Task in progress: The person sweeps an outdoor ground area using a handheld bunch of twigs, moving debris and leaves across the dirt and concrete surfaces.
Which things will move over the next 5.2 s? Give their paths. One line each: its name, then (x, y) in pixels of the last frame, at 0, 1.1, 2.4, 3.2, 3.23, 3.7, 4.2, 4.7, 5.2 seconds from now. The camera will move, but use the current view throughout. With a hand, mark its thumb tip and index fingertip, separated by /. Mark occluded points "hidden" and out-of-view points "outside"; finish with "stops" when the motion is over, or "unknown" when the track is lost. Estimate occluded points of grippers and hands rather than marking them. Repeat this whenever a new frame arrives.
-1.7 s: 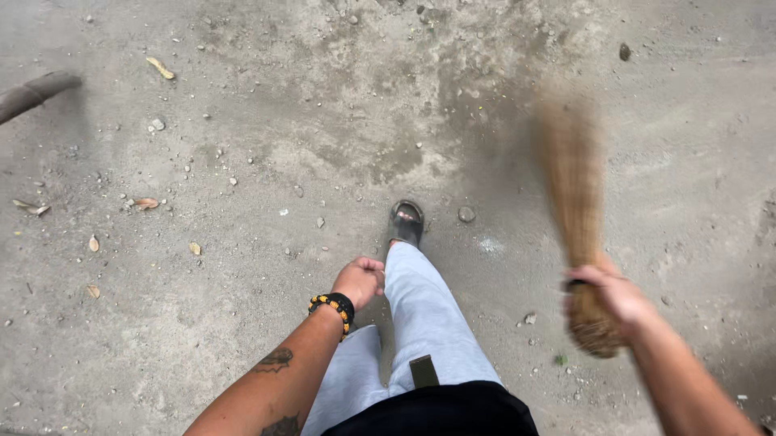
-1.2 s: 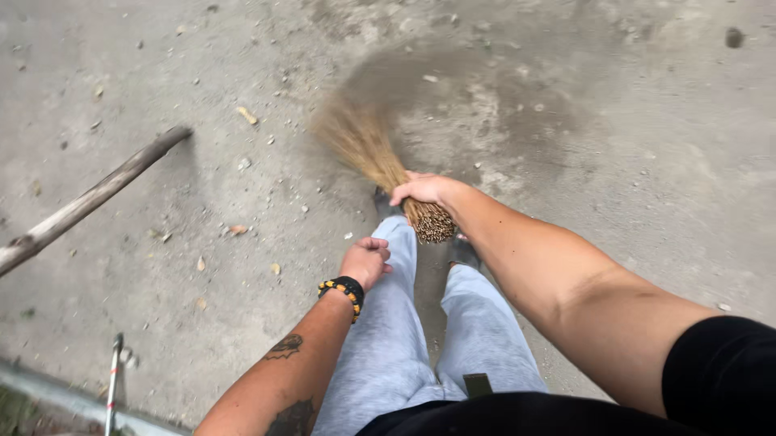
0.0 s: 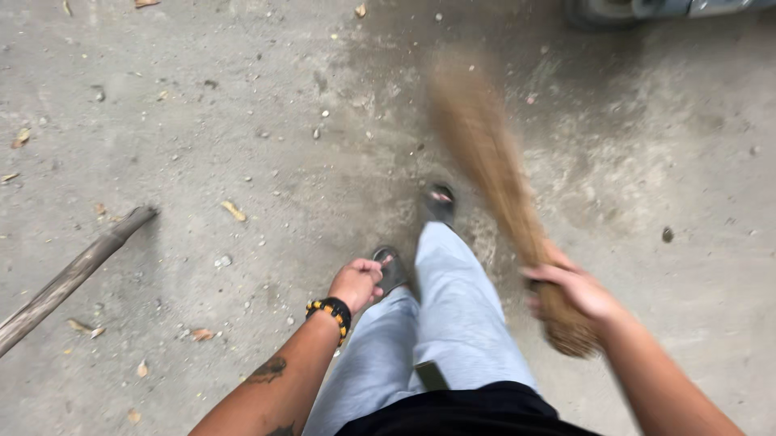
twig broom: (512, 203) (653, 80) outside outside outside outside outside outside outside
left hand: (380, 272)/(381, 269) (396, 27)/(393, 36) outside outside outside outside outside outside outside
right hand: (537, 272)/(531, 259) (630, 87)/(618, 115) outside outside outside outside outside outside outside

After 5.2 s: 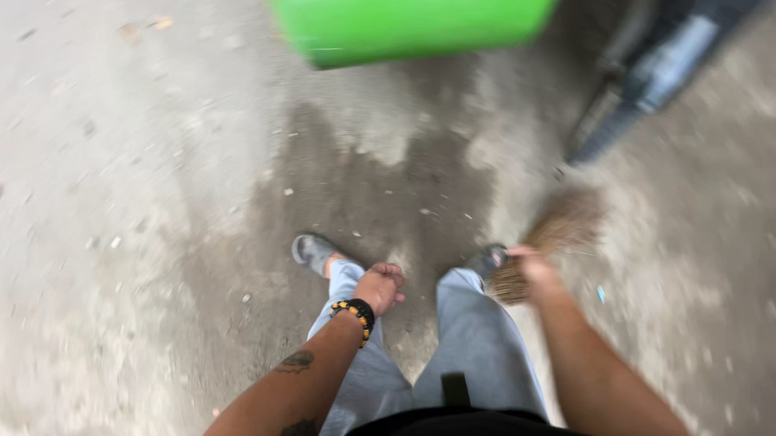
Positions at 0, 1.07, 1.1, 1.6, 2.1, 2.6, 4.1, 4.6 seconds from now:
twig broom: (546, 240) (127, 181) (127, 204) outside (26, 91) outside outside outside
left hand: (401, 277)/(401, 270) (187, 281)/(192, 279) (180, 276)/(186, 274) (143, 167)/(151, 173) (68, 161)/(72, 174) (49, 192)/(66, 202) outside outside
right hand: (513, 251)/(507, 254) (148, 184)/(170, 188) (144, 199)/(169, 204) outside (38, 68)/(70, 79) outside outside outside

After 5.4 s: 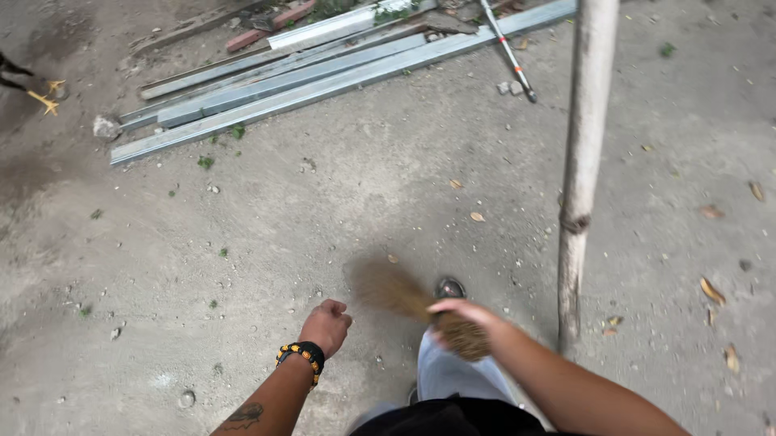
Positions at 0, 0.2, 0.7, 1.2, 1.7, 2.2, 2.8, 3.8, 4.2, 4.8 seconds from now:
twig broom: (420, 308) (529, 237) (343, 158) (470, 83) (466, 65) (341, 206) (459, 309) outside outside outside
left hand: (345, 312)/(340, 303) (334, 283)/(332, 277) (288, 179)/(289, 176) (319, 78)/(323, 80) (365, 20)/(372, 25) (430, 73)/(439, 81) (502, 210)/(499, 205) outside outside outside
right hand: (438, 308)/(440, 330) (513, 240)/(513, 252) (358, 161)/(354, 181) (449, 88)/(448, 105) (457, 67)/(447, 83) (311, 189)/(310, 195) (464, 291)/(455, 280) outside outside outside

